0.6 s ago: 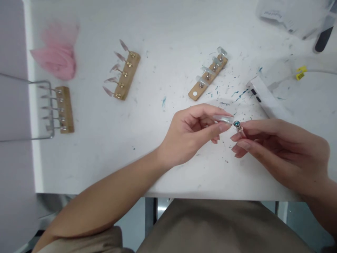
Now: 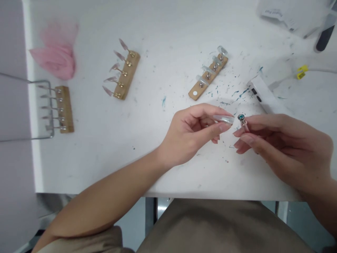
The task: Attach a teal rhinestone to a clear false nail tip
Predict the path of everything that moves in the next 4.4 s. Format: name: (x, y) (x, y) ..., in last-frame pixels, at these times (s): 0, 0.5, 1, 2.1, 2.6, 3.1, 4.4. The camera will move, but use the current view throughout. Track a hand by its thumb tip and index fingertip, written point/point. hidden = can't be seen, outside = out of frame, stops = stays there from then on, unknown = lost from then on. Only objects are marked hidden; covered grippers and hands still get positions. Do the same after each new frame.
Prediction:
metal nail holder peg with teal top: (243, 121) (238, 131) (242, 129) (245, 125) (245, 127) (242, 131) (242, 130)
left hand: (251, 134)/(232, 126) (248, 132)/(227, 124) (239, 126)/(234, 121) (246, 131)/(233, 124) (249, 133)/(231, 125) (247, 133)/(233, 122) (248, 136)/(230, 123)
right hand: (240, 140)/(234, 129) (241, 146)/(231, 137) (242, 145)/(232, 134) (243, 144)/(238, 133) (244, 146)/(235, 135) (242, 149)/(231, 137) (243, 146)/(232, 136)

